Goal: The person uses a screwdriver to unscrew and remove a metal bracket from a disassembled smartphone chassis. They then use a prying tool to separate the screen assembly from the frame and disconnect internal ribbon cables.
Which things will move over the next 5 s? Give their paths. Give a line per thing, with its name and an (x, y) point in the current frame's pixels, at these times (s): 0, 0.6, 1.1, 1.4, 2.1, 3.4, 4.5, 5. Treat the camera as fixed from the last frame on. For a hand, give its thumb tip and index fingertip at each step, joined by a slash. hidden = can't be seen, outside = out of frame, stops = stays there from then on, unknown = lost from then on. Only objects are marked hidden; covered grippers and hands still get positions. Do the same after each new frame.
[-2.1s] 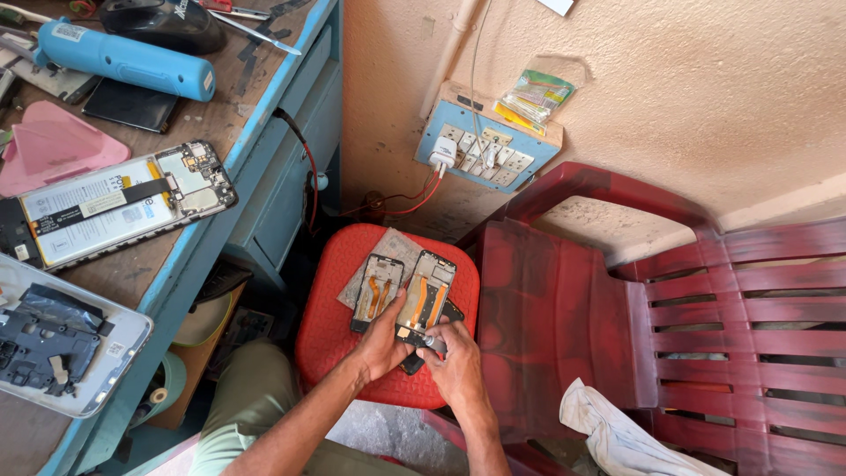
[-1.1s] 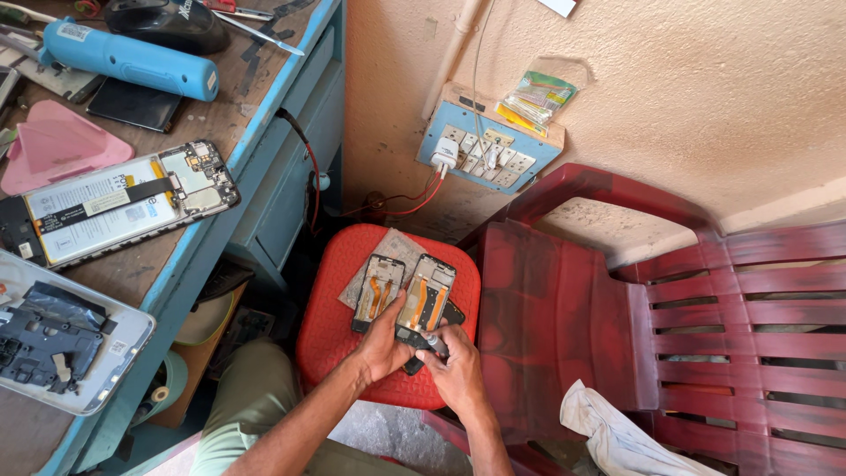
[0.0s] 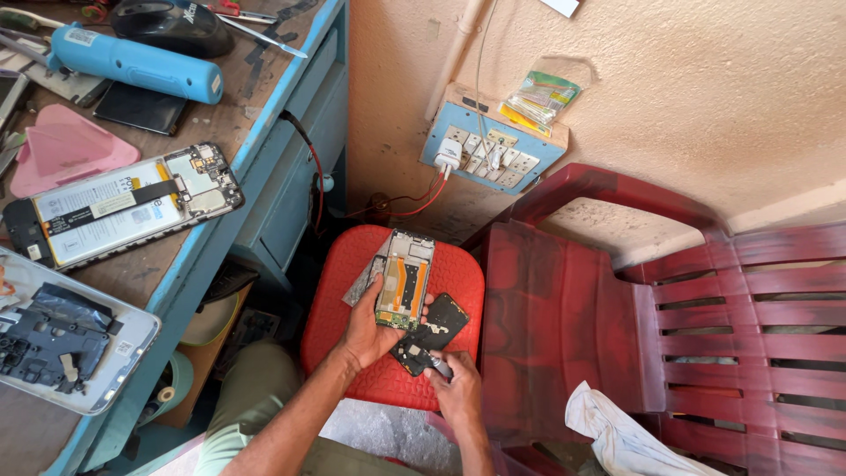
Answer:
smartphone chassis with orange ribbon cables: (404, 279) (396, 276) (402, 274) (401, 274) (392, 275) (402, 281) (410, 293) (402, 324)
small silver screwdriver: (439, 365) (459, 307) (439, 283) (443, 288) stops
small black phone bracket: hidden hidden hidden hidden (420, 351) (434, 331) stops
left hand: (378, 273)/(419, 277) (368, 271)/(411, 272) (374, 267)/(417, 270) (384, 274)/(416, 276) (380, 280)/(410, 281) (398, 299)/(402, 278) (404, 309)/(409, 288) (394, 344)/(400, 317)
right hand: (428, 371)/(435, 353) (460, 314)/(464, 302) (451, 297)/(435, 276) (455, 307)/(454, 291) (418, 361)/(429, 345) (440, 341)/(439, 333) (435, 344)/(437, 338) (430, 341)/(424, 337)

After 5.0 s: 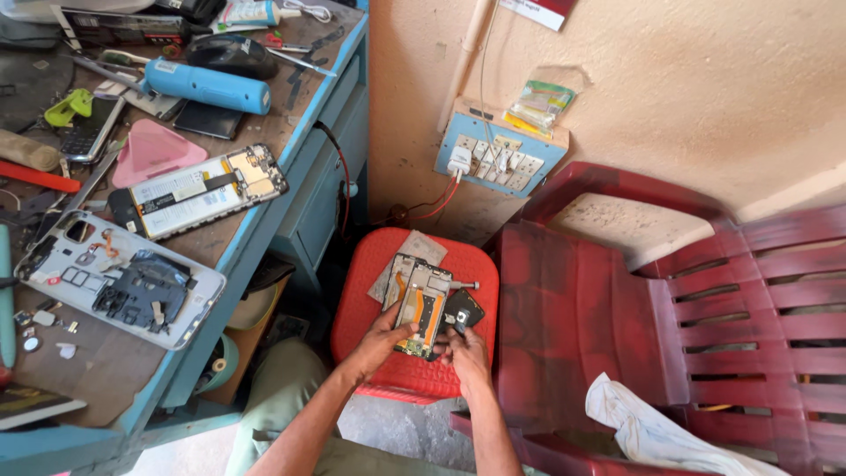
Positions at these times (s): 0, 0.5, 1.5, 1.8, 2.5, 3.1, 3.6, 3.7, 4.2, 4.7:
smartphone chassis with orange ribbon cables: (423, 309) (425, 303) (420, 291) (420, 291) (421, 292) (423, 294) (423, 293) stops
small black phone bracket: (457, 320) (459, 321) (464, 314) (448, 320) (457, 344) (452, 318) (451, 316) (448, 316) (425, 324) (420, 322)
left hand: (416, 326)/(421, 304) (418, 320)/(422, 299) (412, 305)/(417, 285) (412, 307)/(417, 284) (412, 307)/(417, 283) (417, 310)/(412, 279) (413, 308)/(409, 279) (413, 307)/(416, 278) (412, 299)/(425, 273) (408, 295)/(424, 275)
right hand: (450, 331)/(444, 329) (452, 331)/(452, 327) (458, 328)/(451, 311) (454, 327)/(450, 324) (462, 327)/(460, 336) (468, 320)/(469, 315) (464, 321)/(464, 315) (456, 326)/(457, 319) (440, 334)/(443, 327) (433, 335)/(435, 327)

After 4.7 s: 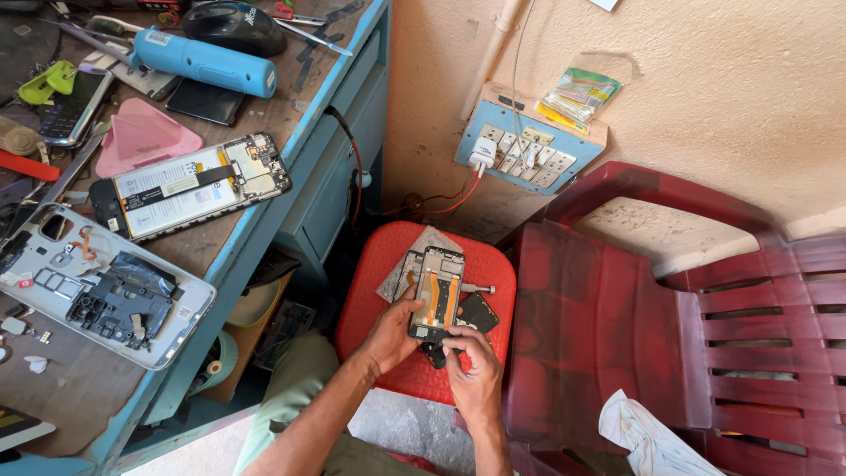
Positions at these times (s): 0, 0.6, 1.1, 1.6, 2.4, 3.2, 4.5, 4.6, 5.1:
smartphone chassis with orange ribbon cables: (436, 295) (439, 293) (431, 289) (442, 297) (441, 296) (439, 365) stops
small black phone bracket: (432, 333) (433, 334) (431, 330) (439, 337) (439, 336) (466, 321) (456, 314) stops
left hand: (421, 304)/(440, 282) (422, 328)/(442, 280) (416, 325)/(434, 273) (425, 333)/(447, 285) (426, 335)/(441, 285) (441, 317)/(468, 343) (442, 320)/(461, 316) (440, 319)/(461, 317) (448, 326)/(463, 323)
right hand: (446, 349)/(448, 341) (443, 348)/(446, 335) (451, 352)/(468, 328) (453, 346)/(459, 330) (459, 347)/(460, 331) (470, 312)/(467, 307) (468, 330)/(474, 312) (470, 331)/(473, 313) (478, 331)/(472, 317)

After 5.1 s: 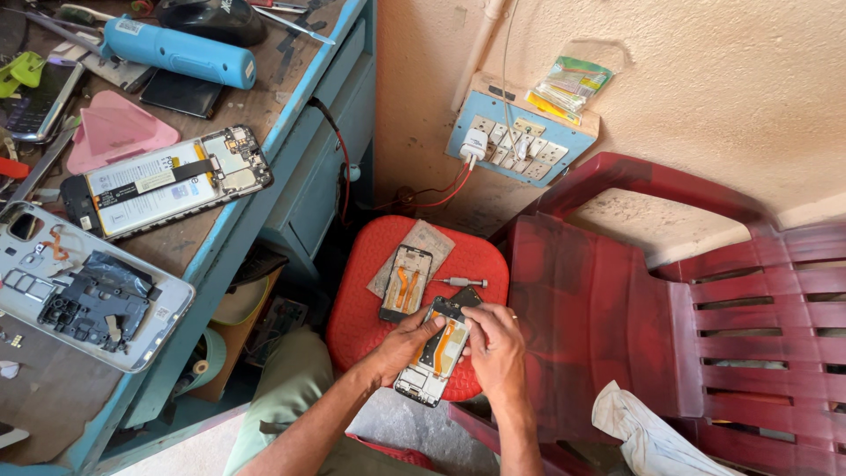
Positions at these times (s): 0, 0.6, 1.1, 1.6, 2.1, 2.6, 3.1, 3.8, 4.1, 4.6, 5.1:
smartphone chassis with orange ribbon cables: (434, 353) (432, 359) (430, 360) (431, 355) (436, 351) (441, 336) (430, 363) stops
left hand: (441, 319)/(456, 316) (442, 324)/(454, 319) (441, 321)/(448, 322) (432, 304)/(445, 321) (435, 314)/(444, 326) (434, 320)/(446, 320) (439, 317)/(444, 321) (440, 324)/(444, 327) (437, 326)/(441, 328) (427, 310)/(438, 323) (431, 310)/(437, 328)
right hand: (471, 324)/(465, 310) (466, 327)/(458, 311) (465, 326)/(470, 311) (462, 325)/(460, 317) (463, 328)/(461, 318) (461, 328)/(460, 317) (460, 320)/(456, 309) (452, 325)/(450, 320) stops

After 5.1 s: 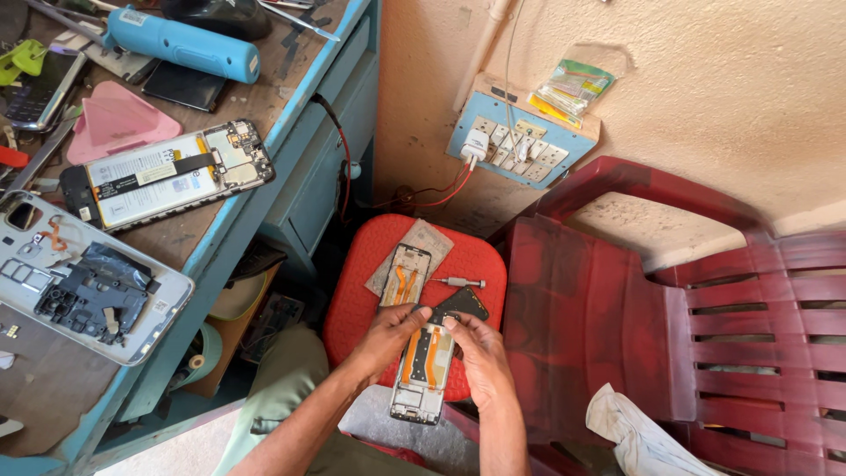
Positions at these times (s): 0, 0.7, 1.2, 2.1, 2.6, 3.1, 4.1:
smartphone chassis with orange ribbon cables: (424, 366) (425, 313) (403, 273) (403, 267) (400, 264) (413, 271) (423, 280)
small silver screwdriver: (460, 282) (460, 282) (460, 282) (457, 284) (460, 278) (489, 324) (487, 337)
small black phone bracket: (438, 317) (469, 311) (431, 310) (403, 311) (404, 307) (412, 315) (417, 322)
left hand: (428, 309)/(434, 327) (381, 288)/(422, 289) (419, 308)/(424, 309) (393, 302)/(408, 258) (397, 308)/(407, 255) (405, 311)/(422, 271) (408, 314)/(430, 276)
right hand: (448, 322)/(445, 318) (474, 319)/(469, 310) (425, 336)/(416, 335) (476, 289)/(467, 278) (483, 295)/(472, 276) (498, 335)/(492, 320) (480, 331)/(489, 327)

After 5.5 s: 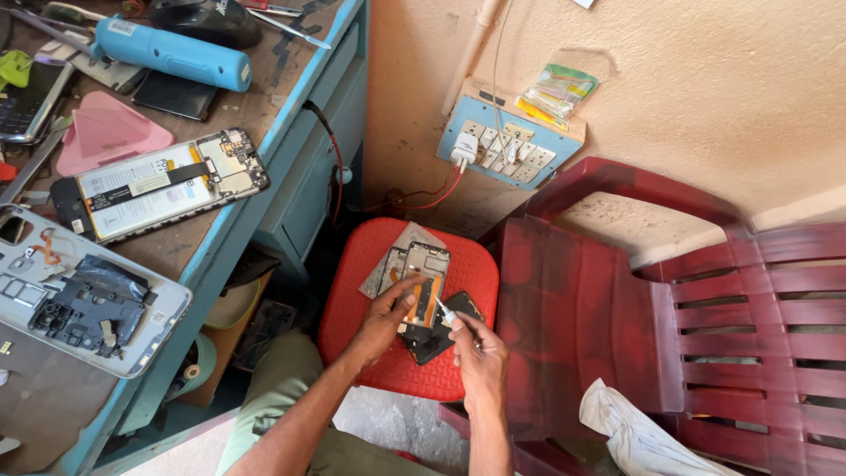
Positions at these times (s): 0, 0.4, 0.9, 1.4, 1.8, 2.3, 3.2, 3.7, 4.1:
smartphone chassis with orange ribbon cables: (422, 290) (422, 290) (422, 290) (422, 290) (422, 290) (422, 290) (435, 338) stops
small silver screwdriver: (452, 319) (443, 322) (444, 322) (445, 323) (445, 317) (462, 334) (467, 384) (456, 382) (457, 393)
small black phone bracket: (415, 332) (415, 332) (415, 332) (415, 332) (415, 332) (415, 332) (423, 382) stops
left hand: (414, 296)/(426, 280) (420, 302)/(426, 298) (420, 301)/(429, 303) (421, 303)/(427, 305) (417, 299)/(424, 301) (412, 314)/(421, 291) (407, 326)/(445, 325) (408, 325)/(445, 325) (406, 333)/(441, 328)
right hand: (456, 323)/(453, 316) (445, 325)/(444, 318) (447, 325)/(447, 318) (445, 327)/(447, 318) (445, 321)/(448, 309) (461, 340)/(463, 328) (469, 388)/(475, 376) (456, 387)/(465, 375) (456, 396)/(466, 384)

